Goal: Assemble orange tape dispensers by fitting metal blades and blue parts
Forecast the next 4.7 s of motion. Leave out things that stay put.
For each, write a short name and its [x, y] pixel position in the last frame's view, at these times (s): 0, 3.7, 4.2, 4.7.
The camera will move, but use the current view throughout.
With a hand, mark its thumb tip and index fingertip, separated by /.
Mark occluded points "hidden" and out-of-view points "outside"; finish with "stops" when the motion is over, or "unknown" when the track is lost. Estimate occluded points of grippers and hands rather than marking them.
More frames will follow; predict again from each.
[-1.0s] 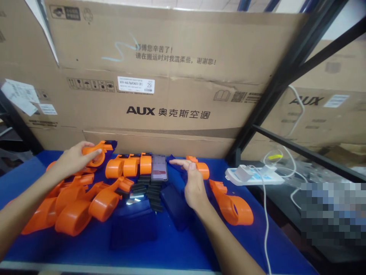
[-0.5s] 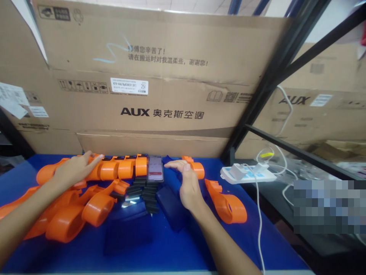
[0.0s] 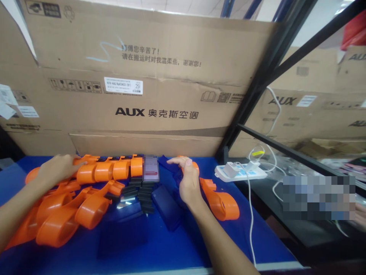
right hand: [190, 159]/[168, 163] [149, 219]/[148, 213] [150, 212]/[151, 214] [165, 168]/[166, 171]

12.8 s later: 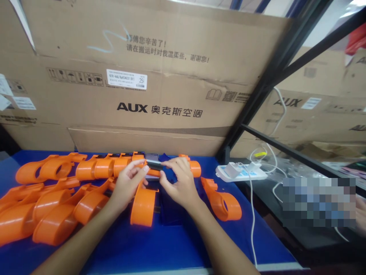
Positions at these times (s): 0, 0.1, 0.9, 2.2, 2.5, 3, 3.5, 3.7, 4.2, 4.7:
orange tape dispenser: [143, 199] [145, 199] [135, 207] [135, 201] [136, 199] [136, 200] [144, 203] [147, 203] stops
black roller: [154, 165] [154, 165] [149, 170] [146, 165] [145, 164] [147, 164] [150, 166] [147, 166] stops
small blue plastic side piece: hidden hidden hidden hidden hidden [166, 173] [159, 166] [157, 167] [154, 170] [154, 171]
left hand: [148, 166]/[146, 160] [148, 166]/[146, 160] [144, 165]/[141, 164] [140, 161]/[140, 165] [140, 161]/[140, 164] [141, 162]/[141, 162] [145, 164]/[144, 164] [147, 168]/[146, 165] stops
right hand: [164, 171]/[161, 165] [164, 170]/[161, 164] [174, 166]/[172, 166] [170, 182]/[168, 180] [174, 178]/[172, 178] [167, 174]/[166, 176] [161, 170]/[163, 173] [158, 174]/[160, 176] [157, 175]/[157, 176] [156, 176]/[153, 177]

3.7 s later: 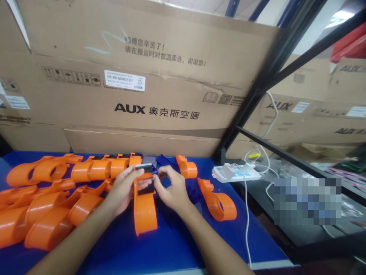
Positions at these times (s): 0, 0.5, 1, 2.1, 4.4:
orange tape dispenser: [144, 205] [144, 207] [145, 207] [141, 211] [131, 203]
small blue plastic side piece: [154, 168] [152, 171] [151, 172] [155, 176] [132, 162]
left hand: [145, 170]/[143, 166] [143, 171]/[142, 168] [143, 171]/[142, 168] [149, 171]/[153, 167] [130, 161]/[145, 161]
right hand: [156, 175]/[157, 177] [154, 176]/[155, 177] [154, 178]/[150, 179] [157, 172]/[156, 165] [168, 169]/[172, 175]

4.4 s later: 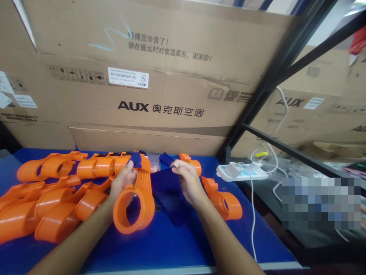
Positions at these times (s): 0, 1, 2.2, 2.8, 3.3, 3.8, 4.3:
orange tape dispenser: [136, 200] [150, 195] [157, 178] [146, 167] [146, 165] [145, 165] [161, 171]
small blue plastic side piece: [136, 160] [141, 163] [142, 168] hidden hidden hidden [170, 144]
translucent blue plastic cover: [166, 182] [169, 174] [163, 166] [159, 174] [156, 175] [155, 175] [169, 157]
left hand: [134, 159]/[149, 159] [145, 165]/[153, 161] [144, 171]/[138, 156] [144, 173]/[140, 153] [148, 171]/[139, 158] [145, 169]/[136, 158] [162, 192]/[149, 153]
right hand: [171, 167]/[176, 173] [170, 166]/[167, 156] [162, 173]/[161, 158] [159, 183]/[159, 161] [156, 182]/[156, 165] [155, 183]/[155, 164] [176, 158]/[169, 168]

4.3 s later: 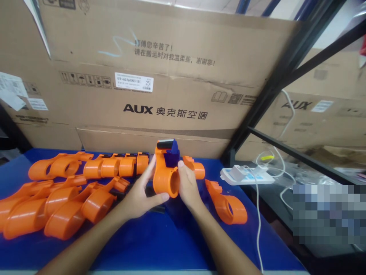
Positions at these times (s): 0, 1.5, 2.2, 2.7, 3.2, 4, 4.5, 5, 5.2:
orange tape dispenser: [165, 173] [168, 169] [166, 169] [161, 173] [144, 191] [90, 202] stops
orange tape dispenser: [100, 202] [100, 202] [100, 200] [88, 195] [78, 195] [61, 195] [58, 199] [85, 194] [120, 194]
black roller: [165, 144] [156, 144] [156, 144] [150, 147] [131, 162] hidden hidden hidden hidden
small blue plastic side piece: [174, 147] [164, 147] [162, 147] [157, 149] [139, 163] hidden hidden hidden hidden
left hand: [165, 193]/[153, 155] [157, 174]/[148, 153] [110, 197]/[109, 187] [93, 191]/[89, 181] unknown
right hand: [180, 160]/[173, 169] [179, 161]/[170, 158] [179, 161]/[170, 158] [173, 163]/[165, 160] [159, 176]/[148, 175] [99, 195]/[101, 193] unknown

